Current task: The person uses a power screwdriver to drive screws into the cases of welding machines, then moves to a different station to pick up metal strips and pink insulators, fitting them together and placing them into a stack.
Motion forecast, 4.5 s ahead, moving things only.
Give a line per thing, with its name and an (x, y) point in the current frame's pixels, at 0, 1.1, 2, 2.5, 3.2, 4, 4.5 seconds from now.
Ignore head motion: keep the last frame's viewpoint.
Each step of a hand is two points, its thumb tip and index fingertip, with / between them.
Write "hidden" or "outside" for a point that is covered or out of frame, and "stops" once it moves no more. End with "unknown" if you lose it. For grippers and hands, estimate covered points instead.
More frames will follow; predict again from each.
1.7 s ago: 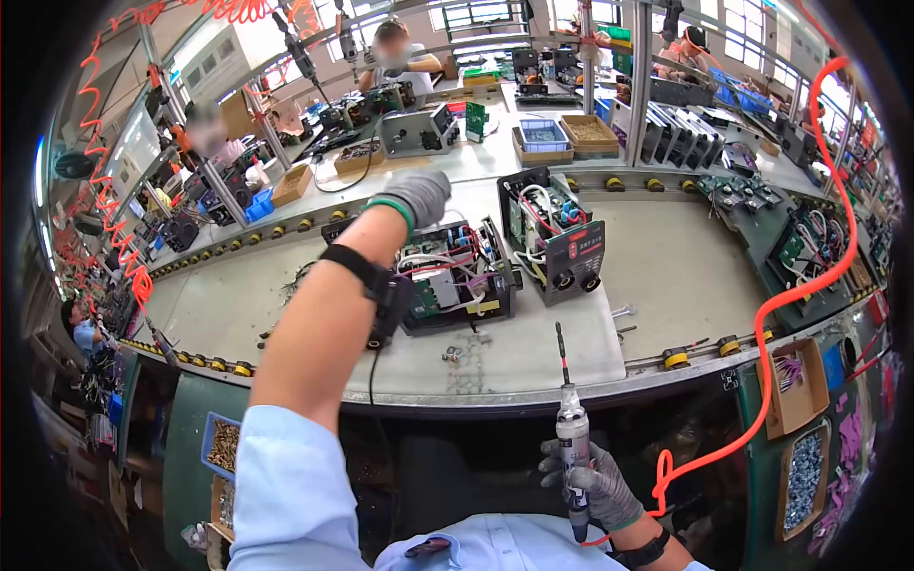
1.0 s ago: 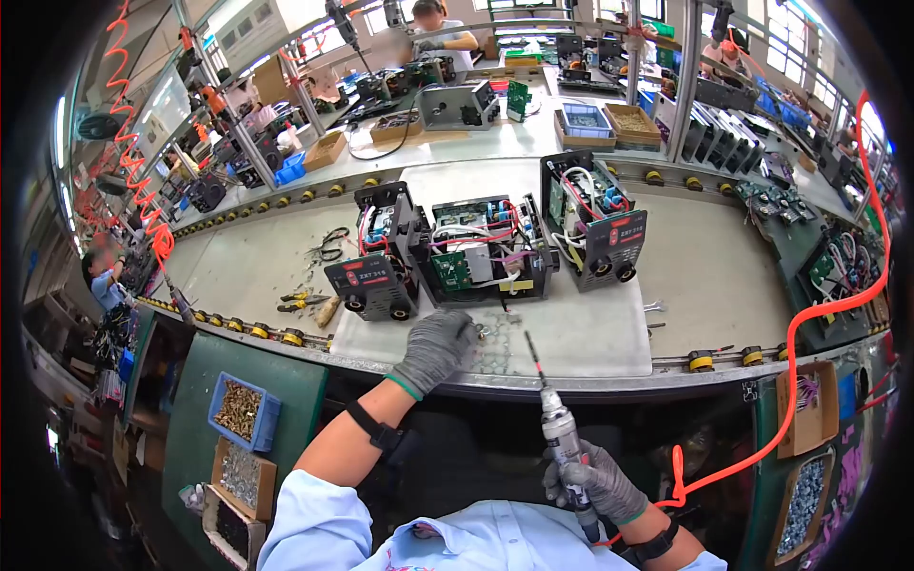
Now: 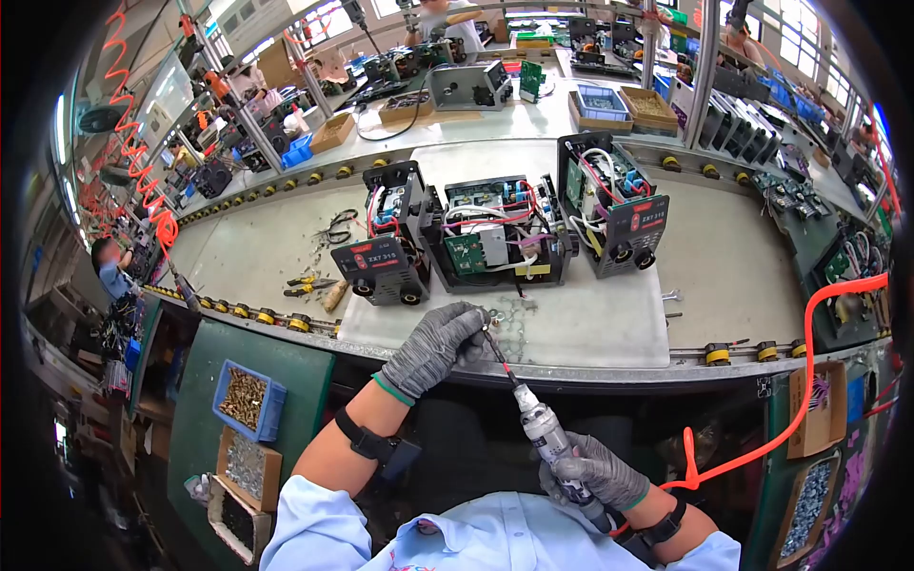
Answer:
silver pneumatic screwdriver: (550, 443) (565, 437) (568, 434) (580, 428) (553, 386) (523, 374) (512, 367)
small brass screw: (484, 327) (516, 322) (502, 304) (524, 304) hidden hidden hidden
left hand: (483, 317)/(488, 327) (485, 310)/(483, 303) (499, 297)/(497, 307) (528, 281)/(512, 264) (533, 249)/(533, 169) (571, 217)/(523, 167) (573, 214)/(524, 167)
right hand: (562, 468)/(540, 460) (572, 465)/(555, 452) (579, 465)/(555, 450) (584, 462)/(565, 443) (545, 393)/(535, 395) (529, 379)/(506, 388) (527, 356)/(491, 370)

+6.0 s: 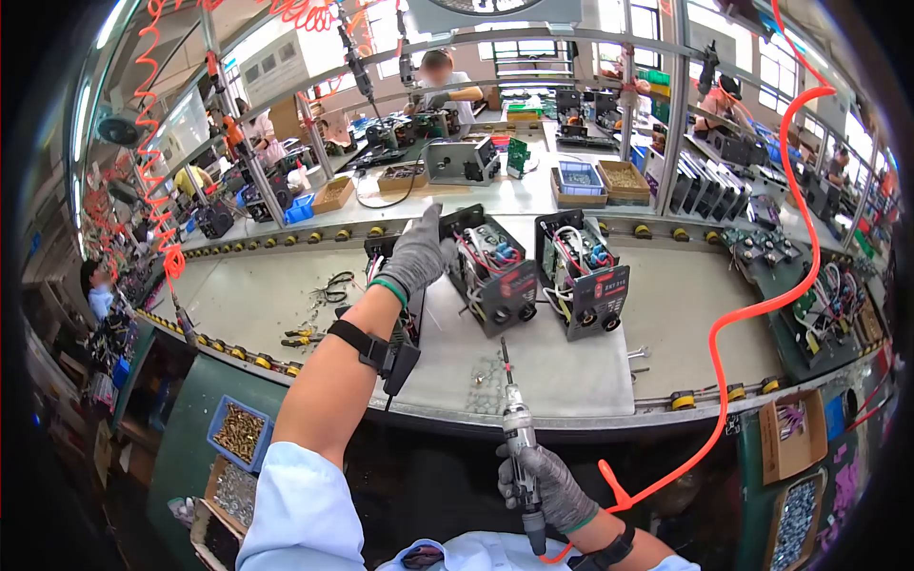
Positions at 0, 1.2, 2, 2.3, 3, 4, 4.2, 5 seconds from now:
silver pneumatic screwdriver: (521, 450) (423, 359) (538, 463) (508, 478) (502, 480) (558, 472) (561, 471) (492, 477)
open black welding machine: (383, 271) (390, 311) stops
small brass screw: hidden hidden hidden (449, 378) (444, 387) (525, 370) (528, 373) (432, 383)
left hand: (447, 242)/(431, 208) (347, 274)/(343, 286) (480, 375)/(468, 370) (441, 366)/(441, 381) (443, 376)/(444, 388) (485, 373)/(473, 364) (487, 375)/(473, 368) (428, 381)/(430, 372)
right hand: (528, 452)/(504, 453) (417, 358)/(421, 351) (534, 480)/(528, 468) (501, 505)/(505, 489) (503, 501)/(499, 494) (571, 485)/(546, 483) (571, 485)/(547, 484) (500, 492)/(486, 493)

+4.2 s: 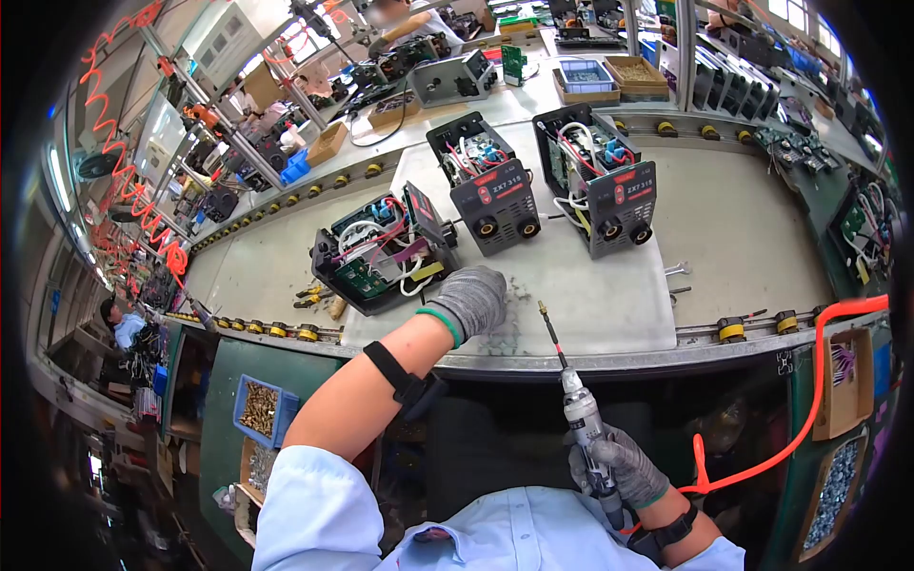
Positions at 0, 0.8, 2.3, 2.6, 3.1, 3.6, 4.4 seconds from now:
silver pneumatic screwdriver: (587, 428) (501, 442) (431, 371) (428, 373) (419, 369) (393, 378) (389, 373)
small brass screw: (541, 305) (422, 332) hidden hidden hidden hidden hidden
left hand: (498, 309)/(483, 303) (420, 330)/(424, 318) (398, 250)/(392, 180) (397, 253)/(392, 182) (422, 207)/(381, 182) (424, 227)/(390, 191) (414, 208)/(382, 170)
right hand: (597, 448)/(572, 442) (506, 465)/(498, 458) (416, 386)/(423, 385) (411, 390)/(423, 377) (403, 382)/(415, 383) (398, 360)/(375, 379) (389, 356)/(375, 374)

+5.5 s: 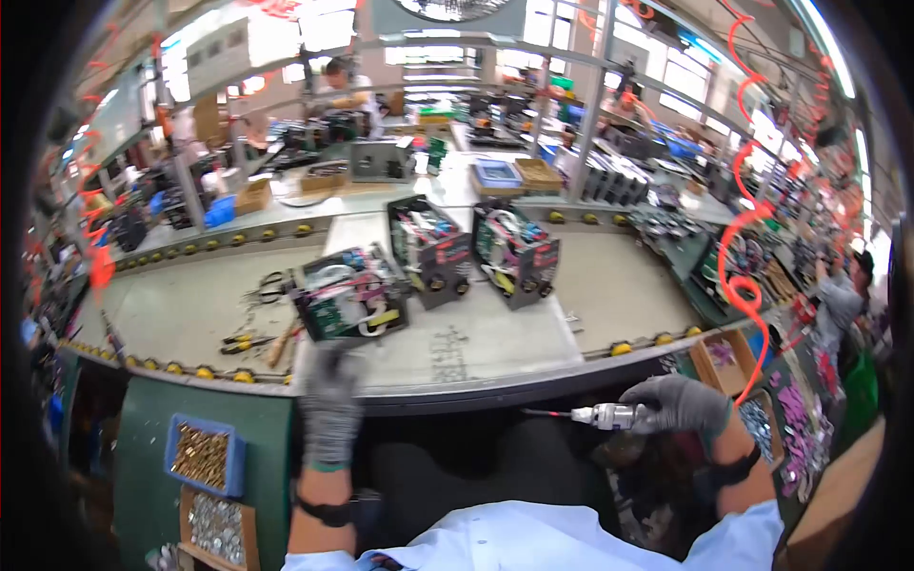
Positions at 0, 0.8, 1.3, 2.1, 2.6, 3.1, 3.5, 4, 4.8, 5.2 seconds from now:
dark pneumatic driver with coiled hose: hidden hidden (304, 79) (315, 76) (279, 71) (284, 206) (302, 221) (304, 224) (378, 116) (372, 179)
open black welding machine: (430, 250) (430, 250) (430, 250) (430, 250) (430, 250) (430, 250) hidden hidden (425, 242) (443, 265)
open black welding machine: (347, 295) (347, 297) (341, 247) (331, 269) (336, 270) (335, 278) (330, 282) (332, 278) (334, 258) (334, 258)
left hand: (366, 365)/(351, 348) (303, 323)/(304, 326) (304, 255)/(294, 266) (330, 293)/(332, 308) (333, 299)/(330, 303) (337, 297)/(334, 305) (336, 295)/(331, 306) (335, 297)/(330, 301) (419, 244)/(438, 271) (446, 276)/(446, 285)
right hand: (632, 429)/(626, 402) (671, 378)/(673, 378) (591, 302)/(593, 296) (297, 72)/(312, 75) (265, 59)/(267, 68) (266, 215)/(273, 207) (289, 229)/(293, 219) (290, 230)/(293, 222) (355, 105)/(361, 103) (351, 183)/(359, 174)

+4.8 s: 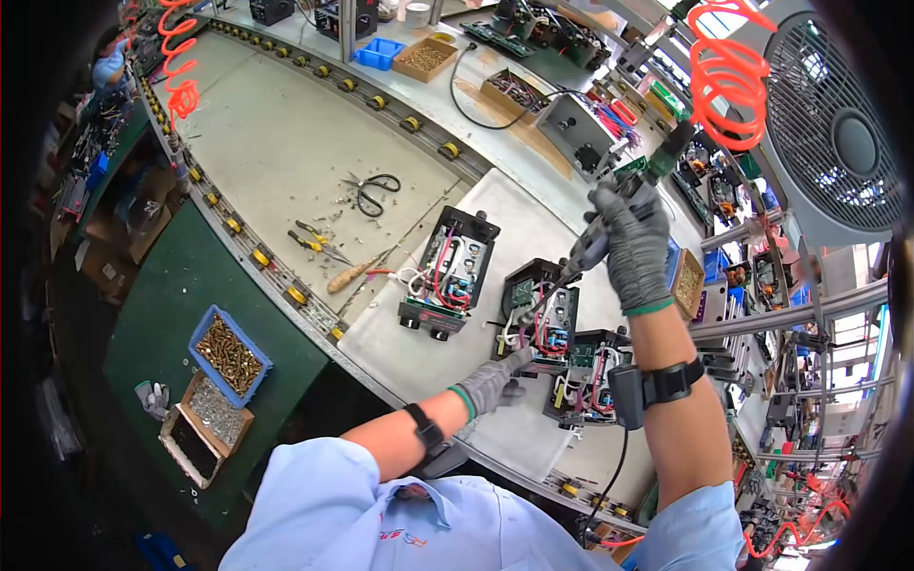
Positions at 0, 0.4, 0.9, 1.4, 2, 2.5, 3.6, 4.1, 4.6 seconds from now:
dark pneumatic driver with coiled hose: (611, 224) (546, 249) (537, 255) (557, 264) (613, 219) (663, 316) (619, 332) (620, 324) (685, 204)
open black welding machine: (540, 317) (534, 349) (535, 354) (537, 353) (534, 330) (530, 305) stops
open black welding machine: (591, 380) (591, 380) (591, 380) (591, 380) (591, 380) (591, 374) (582, 406) (582, 398) (597, 380)
left hand: (526, 351)/(522, 367) (520, 391)/(517, 380) (518, 399)/(516, 381) (514, 395)/(511, 380) (498, 364)/(501, 363) (588, 417)/(583, 425) (559, 448)/(554, 432) (563, 429)/(558, 424) (470, 414)/(465, 397)
right hand: (600, 192)/(611, 182) (519, 244)/(537, 234) (512, 253)/(529, 242) (534, 259)/(548, 247) (592, 210)/(608, 198) (649, 306)/(662, 297) (602, 323)/(615, 314) (606, 314)/(619, 301) (667, 186)/(677, 170)

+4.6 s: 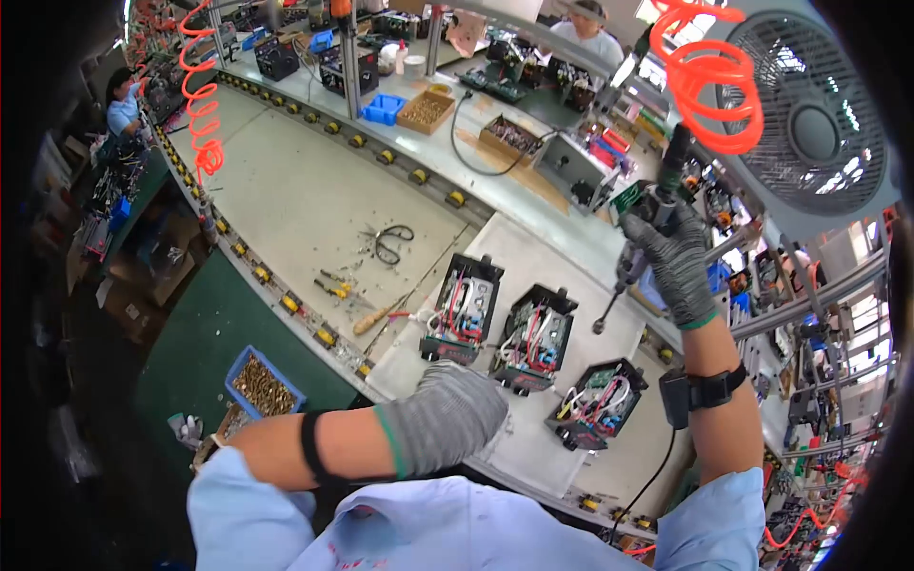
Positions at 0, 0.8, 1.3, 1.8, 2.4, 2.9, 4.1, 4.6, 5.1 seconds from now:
dark pneumatic driver with coiled hose: (646, 231) (598, 59) (574, 74) stops
open black welding machine: (533, 340) (533, 340) (533, 340) (533, 340) (533, 340) (533, 340) (522, 359) (521, 358) (532, 365)
open black welding machine: (463, 310) (463, 310) (463, 310) (454, 323) (444, 326) stops
left hand: (480, 419)/(476, 407) (255, 386)/(258, 367) (446, 351)/(429, 356) (439, 336)/(435, 339) (421, 344)/(386, 322) (423, 344)/(393, 320) (491, 378)/(458, 350) (488, 378)/(464, 351) (581, 442)/(558, 441)
right hand: (624, 221)/(635, 204) (581, 25)/(605, 31) (547, 159)/(565, 137) (529, 354)/(534, 323) (456, 335)/(436, 301) (462, 341)/(445, 299) (526, 375)/(513, 350) (522, 378)/(509, 349) (651, 363)/(633, 368)

